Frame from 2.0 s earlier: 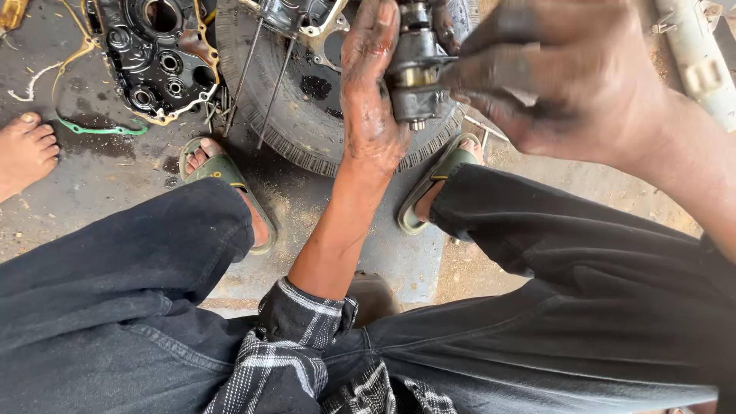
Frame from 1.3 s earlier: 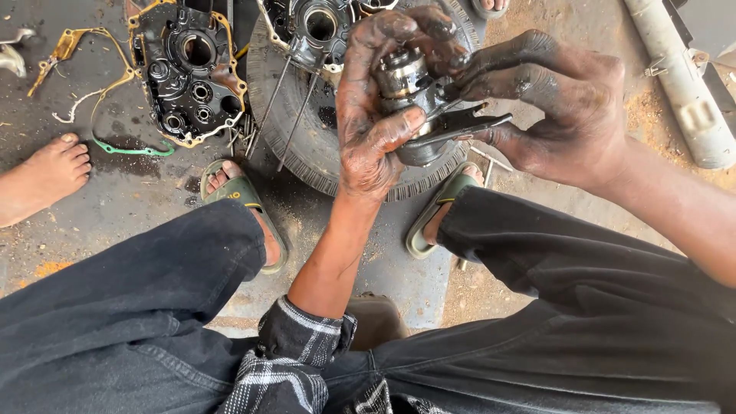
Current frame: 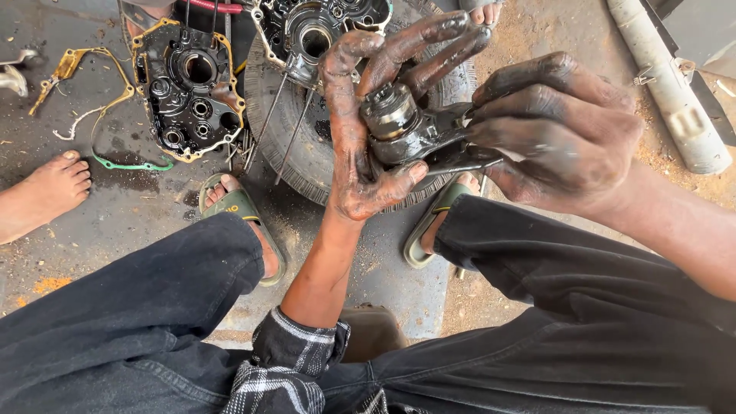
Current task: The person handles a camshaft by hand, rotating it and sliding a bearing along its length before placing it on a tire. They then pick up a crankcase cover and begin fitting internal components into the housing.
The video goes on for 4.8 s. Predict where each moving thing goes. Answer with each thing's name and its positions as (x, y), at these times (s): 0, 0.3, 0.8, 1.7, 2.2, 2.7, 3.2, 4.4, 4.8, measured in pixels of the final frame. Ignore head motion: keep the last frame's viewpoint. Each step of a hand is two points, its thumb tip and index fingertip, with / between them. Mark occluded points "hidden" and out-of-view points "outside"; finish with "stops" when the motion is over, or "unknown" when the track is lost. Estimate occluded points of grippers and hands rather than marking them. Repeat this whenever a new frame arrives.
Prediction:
oily metal camshaft-like drum with shift forks: (401, 130) (405, 127) (406, 116) (381, 124) (412, 127) (420, 127) (419, 124) (457, 80) (460, 83)
left hand: (426, 169)/(366, 48) (382, 143)/(375, 42) (336, 92)/(383, 84) (339, 89)/(368, 69) (347, 97)/(382, 75) (357, 94)/(387, 72) (361, 84)/(387, 76) (459, 109)/(421, 57) (472, 111)/(429, 67)
right hand: (470, 162)/(480, 132) (468, 153)/(467, 133) (452, 158)/(447, 151) (427, 175)/(423, 96) (421, 163)/(417, 97) (431, 158)/(421, 98) (432, 158)/(426, 92) (471, 114)/(474, 41) (477, 125)/(485, 39)

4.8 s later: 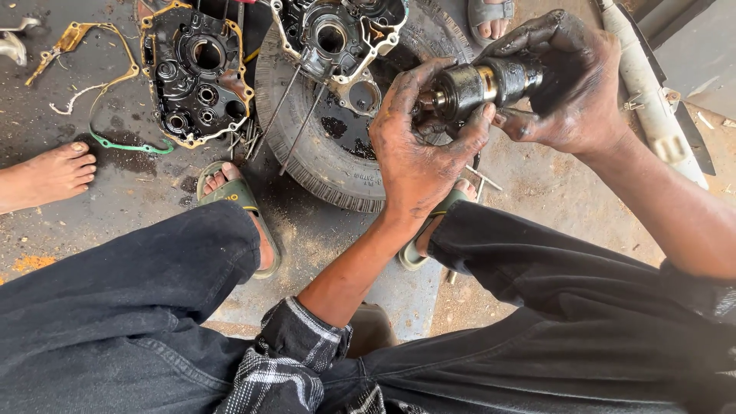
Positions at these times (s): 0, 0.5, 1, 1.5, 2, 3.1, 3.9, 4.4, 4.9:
oily metal camshaft-like drum with shift forks: (483, 85) (484, 84) (485, 86) (475, 84) (477, 71) (476, 79) (491, 73) (467, 79) (486, 43)
left hand: (492, 113)/(453, 68) (477, 132)/(452, 58) (461, 111)/(454, 61) (443, 96)/(449, 63) (456, 111)/(445, 54) (467, 118)/(447, 56) (479, 120)/(461, 55) (435, 96)/(442, 58) (469, 93)/(445, 19)
right hand: (498, 126)/(509, 45) (501, 122)/(516, 42) (501, 115)/(520, 64) (504, 110)/(507, 60) (484, 101)/(500, 44) (504, 108)/(504, 41) (514, 82)/(518, 37) (496, 109)/(504, 43) (498, 81)/outside

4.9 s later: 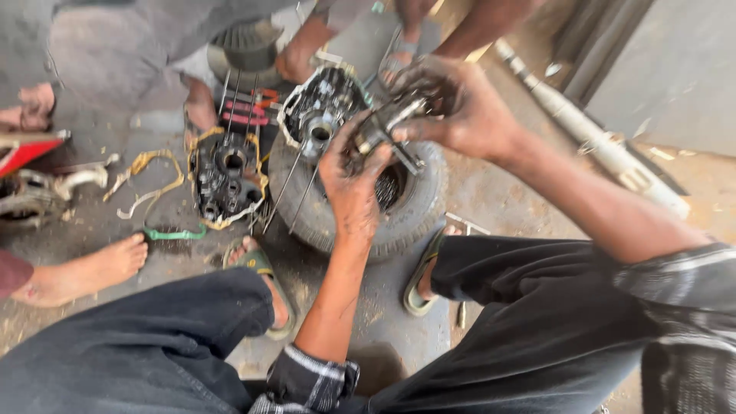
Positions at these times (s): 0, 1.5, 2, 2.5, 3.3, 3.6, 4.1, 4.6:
oily metal camshaft-like drum with shift forks: (391, 120) (351, 153) (349, 169) (367, 165) (364, 163) (364, 167) (375, 166) (361, 169)
left hand: (392, 149)/(368, 114) (312, 151)/(337, 141) (317, 167)/(343, 161) (333, 165)/(347, 167) (372, 187)/(347, 158) (369, 189)/(353, 164) (389, 192)/(359, 158) (353, 189)/(345, 171)
right hand: (400, 136)/(393, 88) (347, 168)/(351, 131) (351, 184)/(342, 147) (369, 186)/(360, 147) (372, 176)/(368, 144) (373, 182)/(369, 141) (383, 163)/(378, 152) (386, 203)/(362, 143)

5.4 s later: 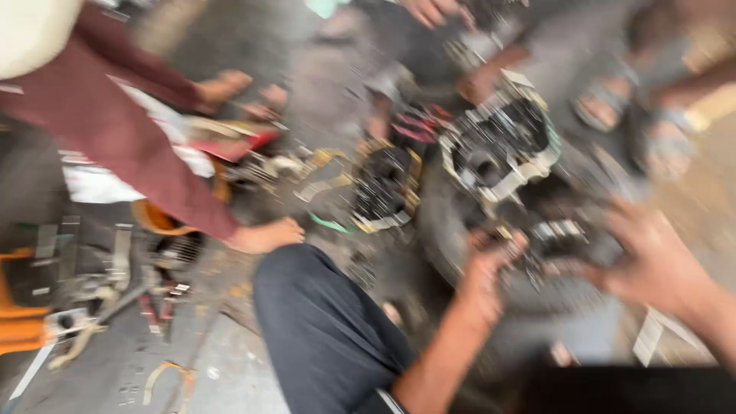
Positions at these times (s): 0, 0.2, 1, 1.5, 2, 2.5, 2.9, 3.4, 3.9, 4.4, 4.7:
oily metal camshaft-like drum with shift forks: (541, 236) (535, 244) (561, 253) (544, 240) (537, 229) (546, 231) (548, 235) (545, 246) (558, 242) (564, 241) (572, 240)
left hand: (521, 241)/(498, 222) (513, 254)/(500, 229) (561, 280)/(545, 233) (539, 259)/(530, 227) (507, 248)/(511, 220) (539, 261)/(515, 215) (531, 257)/(516, 218) (537, 264)/(518, 221) (548, 261)/(536, 222) (546, 250)/(542, 223) (569, 271)/(552, 220)
right hand: (564, 267)/(561, 207) (552, 279)/(555, 218) (569, 225)/(571, 239) (556, 261)/(568, 210) (575, 238)/(571, 211) (550, 262)/(560, 204) (553, 264)/(557, 207) (551, 275)/(574, 217) (557, 265)/(567, 227) (564, 266)/(570, 229) (578, 252)/(578, 228)

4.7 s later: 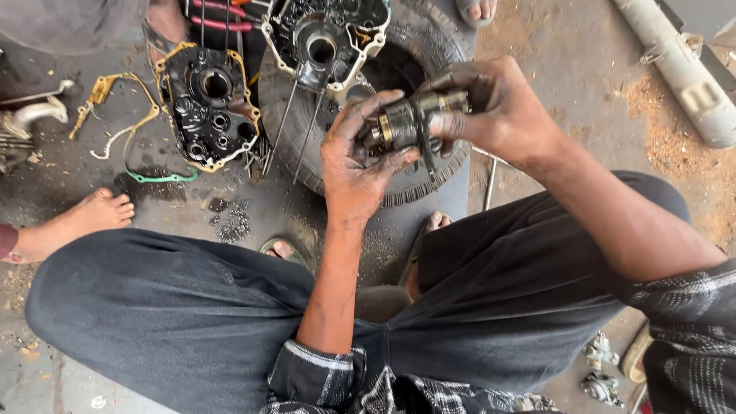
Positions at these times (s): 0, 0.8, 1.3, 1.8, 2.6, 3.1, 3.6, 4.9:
oily metal camshaft-like drum with shift forks: (420, 120) (420, 113) (425, 108) (428, 105) (425, 108) (427, 113) (428, 114) (420, 125)
left hand: (423, 157)/(394, 100) (426, 154)/(396, 92) (430, 146)/(400, 91) (432, 139)/(406, 84) (423, 131)/(403, 92) (424, 134)/(404, 95) (429, 134)/(412, 96) (423, 139)/(414, 113)
right hand: (427, 133)/(423, 102) (428, 137)/(420, 92) (433, 130)/(427, 89) (437, 129)/(430, 85) (428, 145)/(426, 92) (426, 151)/(426, 95) (427, 147)/(425, 99) (425, 158)/(418, 107)

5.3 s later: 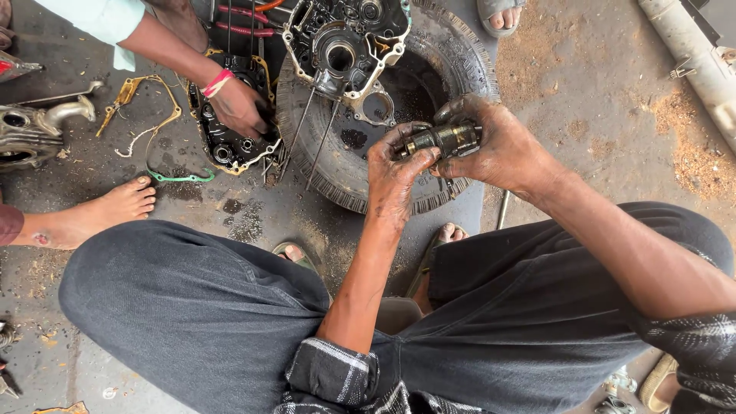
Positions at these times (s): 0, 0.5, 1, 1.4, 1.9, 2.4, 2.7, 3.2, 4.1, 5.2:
oily metal camshaft-like drum with shift forks: (437, 140) (444, 128) (442, 129) (438, 131) (438, 132) (426, 135) (418, 127) (425, 129) (429, 122) (436, 115)
left hand: (435, 152)/(431, 131) (443, 144)/(429, 115) (438, 145)/(430, 122) (432, 143)/(423, 117) (439, 147)/(428, 118) (422, 139)/(423, 123) (421, 136)/(414, 119) (438, 146)/(418, 109) (437, 145)/(418, 110) (425, 138)/(412, 111)
right hand: (439, 172)/(438, 123) (445, 160)/(448, 109) (438, 163)/(443, 107) (432, 172)/(430, 110) (440, 162)/(439, 112) (437, 186)/(425, 104) (431, 170)/(440, 87) (430, 167)/(426, 110) (444, 162)/(434, 101) (451, 151)/(452, 85)

